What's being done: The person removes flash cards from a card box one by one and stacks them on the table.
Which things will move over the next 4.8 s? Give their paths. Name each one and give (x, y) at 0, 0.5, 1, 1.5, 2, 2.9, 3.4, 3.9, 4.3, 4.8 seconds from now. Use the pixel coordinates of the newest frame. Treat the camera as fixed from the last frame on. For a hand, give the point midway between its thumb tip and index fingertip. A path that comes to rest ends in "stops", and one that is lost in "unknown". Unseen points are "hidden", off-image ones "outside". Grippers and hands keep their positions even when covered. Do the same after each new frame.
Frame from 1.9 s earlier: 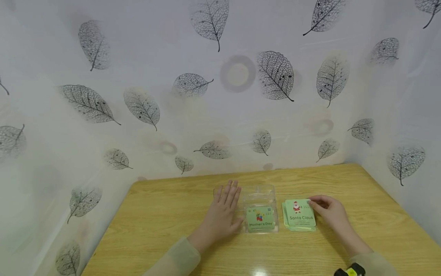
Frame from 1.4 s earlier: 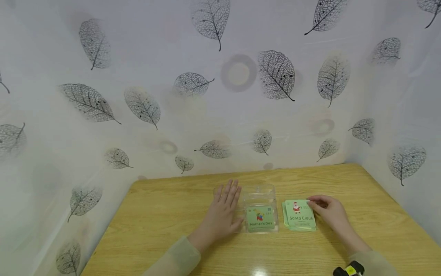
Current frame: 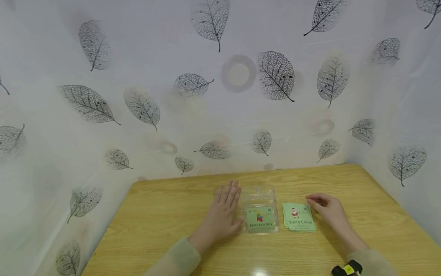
right hand: (308, 199) (306, 199) (303, 199) (299, 199) (293, 200) (282, 204) (278, 206) (276, 208) stops

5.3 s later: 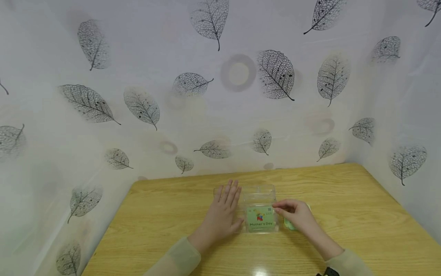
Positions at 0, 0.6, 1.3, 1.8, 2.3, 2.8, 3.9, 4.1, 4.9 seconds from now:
green Mother's Day flash card: (260, 218) (260, 218) (261, 217) (261, 217) (263, 216) (264, 215) (269, 209) (270, 208) (274, 206)
right hand: (274, 210) (273, 211) (271, 212) (271, 211) (273, 209) (275, 207) (282, 202) (283, 201) (287, 199)

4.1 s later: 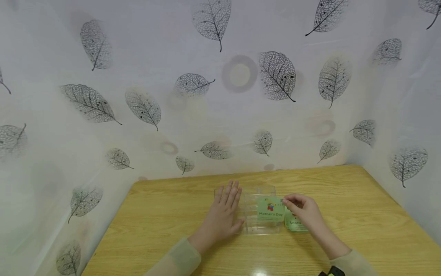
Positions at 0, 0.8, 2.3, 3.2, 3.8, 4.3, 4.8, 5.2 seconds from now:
green Mother's Day flash card: (271, 209) (275, 207) (287, 205) (296, 207) (299, 207) (300, 209) stops
right hand: (283, 202) (287, 201) (300, 198) (307, 197) (310, 198) (310, 200) stops

